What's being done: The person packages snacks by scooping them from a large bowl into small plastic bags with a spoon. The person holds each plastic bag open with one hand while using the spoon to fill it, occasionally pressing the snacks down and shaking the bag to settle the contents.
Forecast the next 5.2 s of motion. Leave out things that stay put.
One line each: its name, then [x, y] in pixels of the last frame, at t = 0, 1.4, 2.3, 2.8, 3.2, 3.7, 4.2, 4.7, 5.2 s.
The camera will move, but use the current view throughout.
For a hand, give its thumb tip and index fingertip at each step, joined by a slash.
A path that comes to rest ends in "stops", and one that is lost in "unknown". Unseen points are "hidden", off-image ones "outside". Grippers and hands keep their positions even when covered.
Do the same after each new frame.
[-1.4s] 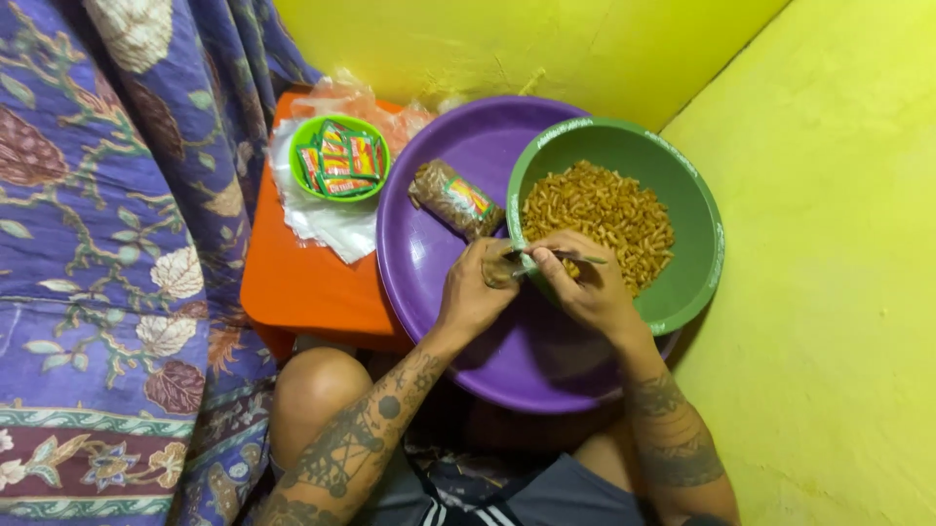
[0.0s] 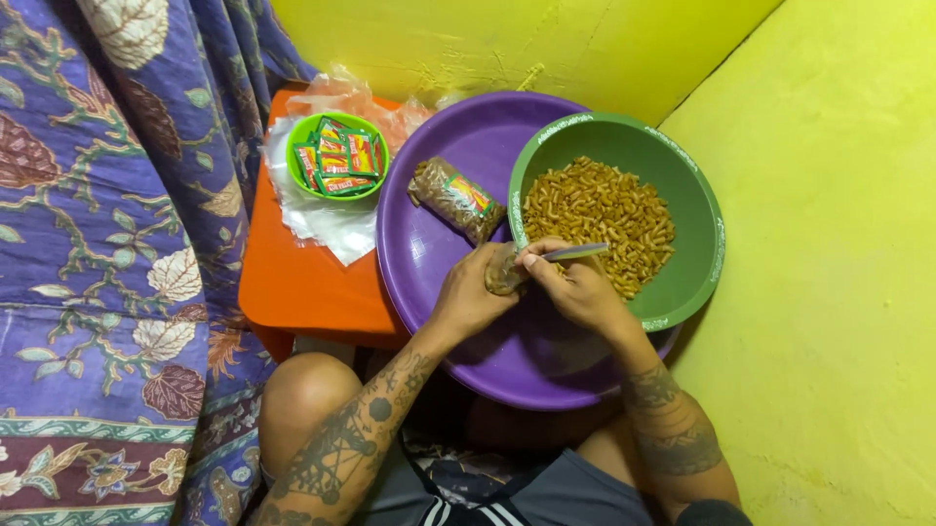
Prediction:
metal spoon: [556, 256] [697, 229] [644, 254] [669, 241] [672, 236] [562, 273] [568, 283] [576, 287] [568, 293]
small open clear plastic snack bag: [505, 270] [451, 244] [503, 237] [501, 249] [511, 270] [506, 270] [502, 270] [505, 272] [507, 277]
left hand: [518, 298]/[512, 258] [489, 266]/[466, 229] [525, 264]/[506, 221] [528, 273]/[507, 232] [529, 298]/[510, 261] stops
right hand: [525, 261]/[518, 264] [707, 226]/[696, 222] [628, 248]/[624, 255] [657, 235]/[639, 242] [663, 226]/[642, 235] [548, 263]/[538, 254] [551, 273]/[538, 269] [556, 274]/[538, 274] [546, 283]/[530, 281]

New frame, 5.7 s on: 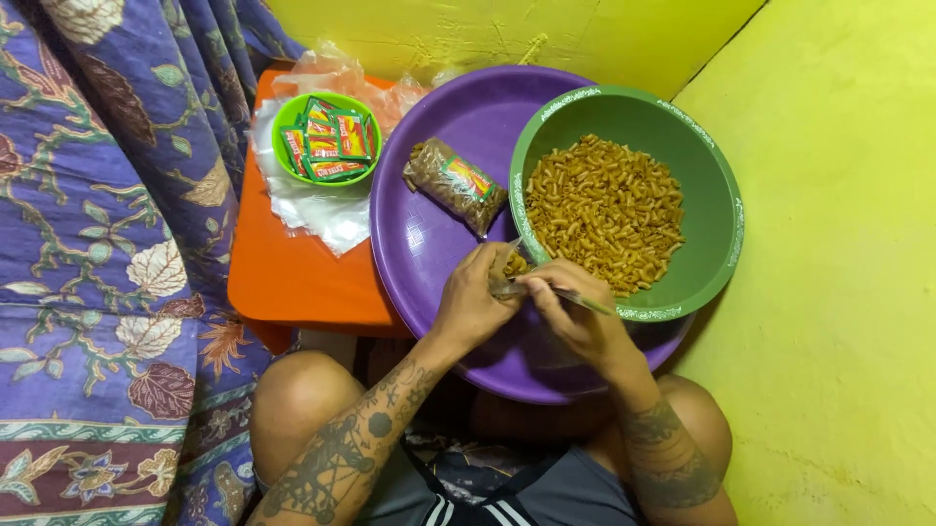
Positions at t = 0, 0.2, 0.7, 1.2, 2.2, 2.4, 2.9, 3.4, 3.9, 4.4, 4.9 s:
metal spoon: [556, 292] [560, 294] [568, 294] [573, 294] [566, 304] [552, 306] [580, 282] [689, 229] [610, 240] [673, 208] [636, 235]
small open clear plastic snack bag: [510, 272] [508, 270] [507, 269] [508, 268] [508, 268] [506, 262] [506, 270] [509, 269] [500, 254] [514, 253] [509, 258]
left hand: [525, 291]/[514, 259] [527, 287]/[513, 259] [524, 286]/[509, 260] [529, 286]/[511, 260] [530, 284]/[508, 267] [521, 287]/[498, 272] [525, 292]/[507, 259] [525, 302]/[510, 261] [516, 285]/[499, 249] [532, 281]/[514, 250] [528, 284]/[510, 251]
right hand: [533, 280]/[519, 282] [538, 277]/[523, 280] [547, 278]/[530, 275] [546, 280]/[531, 276] [536, 288]/[524, 283] [524, 290]/[514, 283] [558, 267]/[543, 261] [688, 222]/[692, 218] [600, 234]/[590, 233] [664, 196]/[660, 190] [619, 233]/[609, 233]

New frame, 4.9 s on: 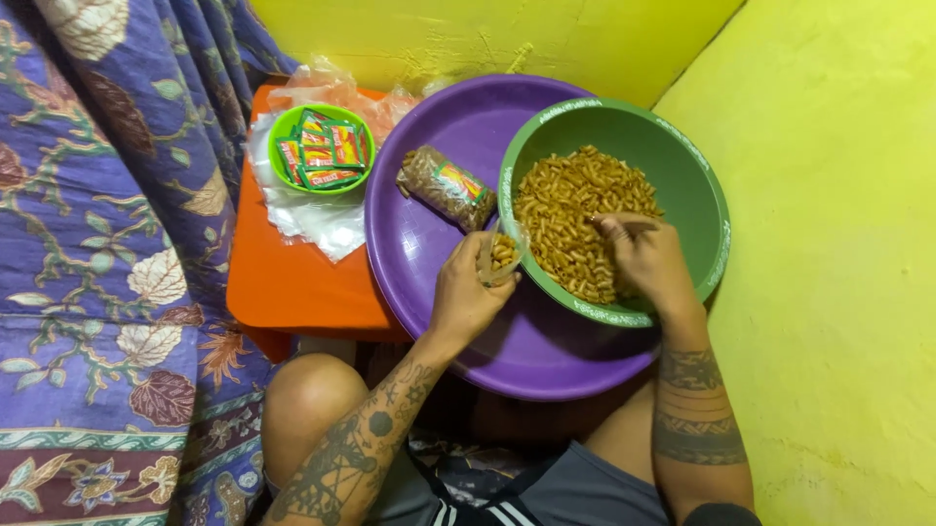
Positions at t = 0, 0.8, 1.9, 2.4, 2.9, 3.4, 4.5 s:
metal spoon: [620, 228] [650, 216] [542, 295] [542, 294] [548, 293] [570, 284] [656, 218]
left hand: [518, 280]/[499, 248] [520, 298]/[507, 254] [508, 293]/[495, 253] [509, 292]/[500, 254] [511, 290]/[501, 254] [510, 296]/[497, 253] [521, 301]/[502, 260]
right hand: [604, 227]/[595, 227] [643, 210]/[622, 217] [515, 283]/[501, 281] [521, 287]/[506, 283] [518, 282]/[502, 274] [548, 266]/[530, 267] [647, 216]/[629, 222]

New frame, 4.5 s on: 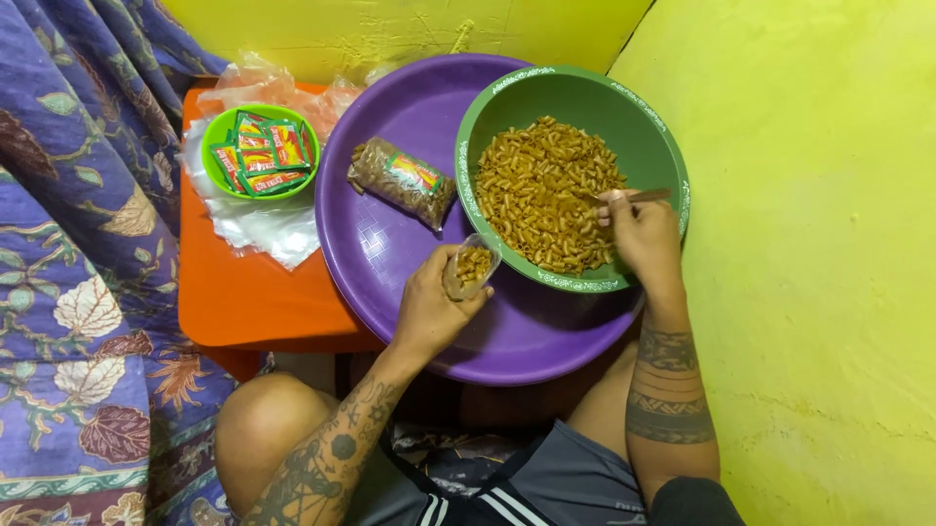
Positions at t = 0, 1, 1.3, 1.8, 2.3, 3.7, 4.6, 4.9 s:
metal spoon: [622, 200] [555, 258] [520, 275] [523, 280] [536, 278] [512, 288] [584, 218] [648, 196]
right hand: [612, 199]/[595, 206] [527, 247]/[508, 242] [499, 264]/[482, 264] [496, 270]/[478, 271] [513, 265]/[491, 265] [481, 280]/[467, 283] [567, 197]/[540, 199] [642, 183]/[636, 175]

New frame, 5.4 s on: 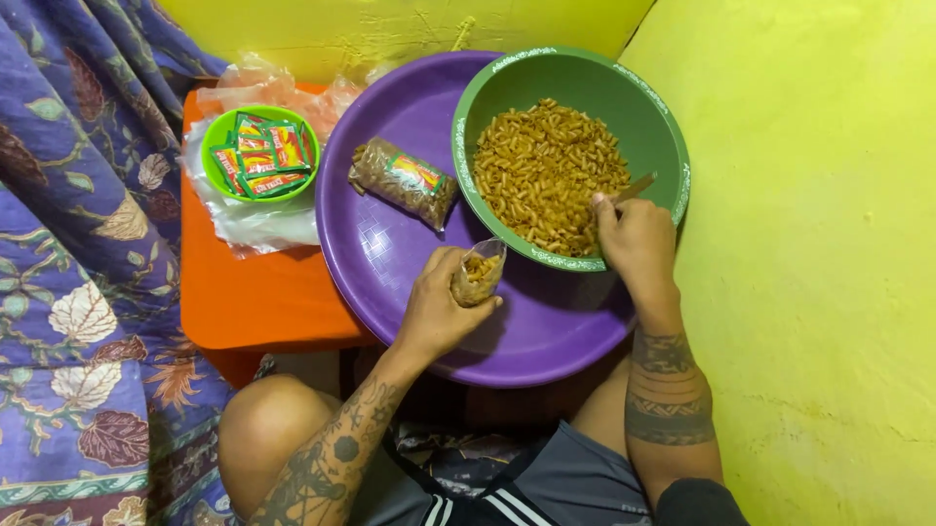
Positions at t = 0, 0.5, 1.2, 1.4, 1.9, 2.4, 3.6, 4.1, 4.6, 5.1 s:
metal spoon: [611, 202] [631, 196] [525, 285] [528, 284] [540, 274] [522, 283] [525, 275] [520, 276] [532, 277] [614, 210]
right hand: [600, 208]/[611, 235] [614, 187]/[597, 197] [491, 281]/[481, 271] [491, 275]/[481, 269] [509, 261]/[489, 259] [494, 276]/[476, 277] [486, 269]/[473, 272] [487, 273]/[474, 273] [494, 268]/[478, 267] [612, 197]/[608, 195]

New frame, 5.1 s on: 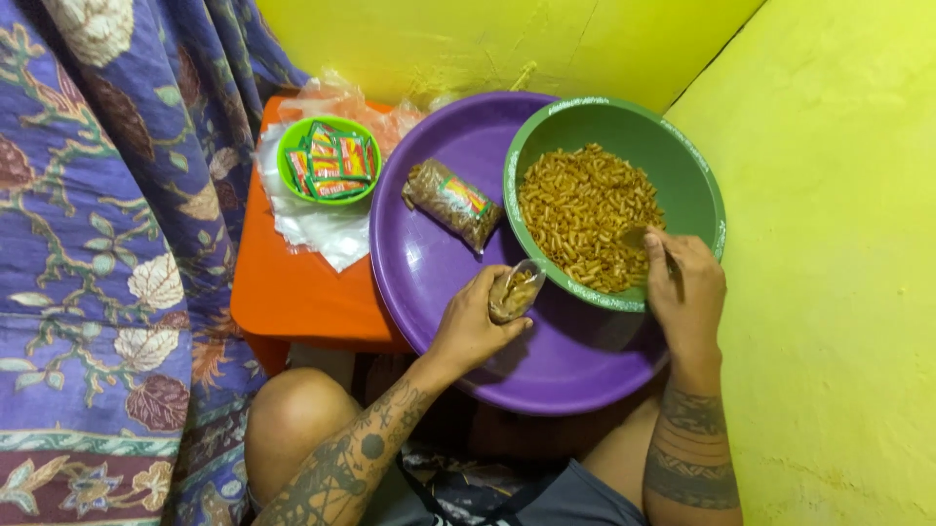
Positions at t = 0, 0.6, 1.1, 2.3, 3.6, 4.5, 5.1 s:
metal spoon: [655, 247] [639, 241] [646, 243] [590, 269] [557, 313] [568, 306] [558, 310]
right hand: [655, 234]/[650, 231] [623, 243]/[615, 273] [628, 241]/[635, 276] [566, 253]/[565, 265] [523, 307]/[506, 292] [535, 299]/[522, 288] [522, 301]/[510, 295]

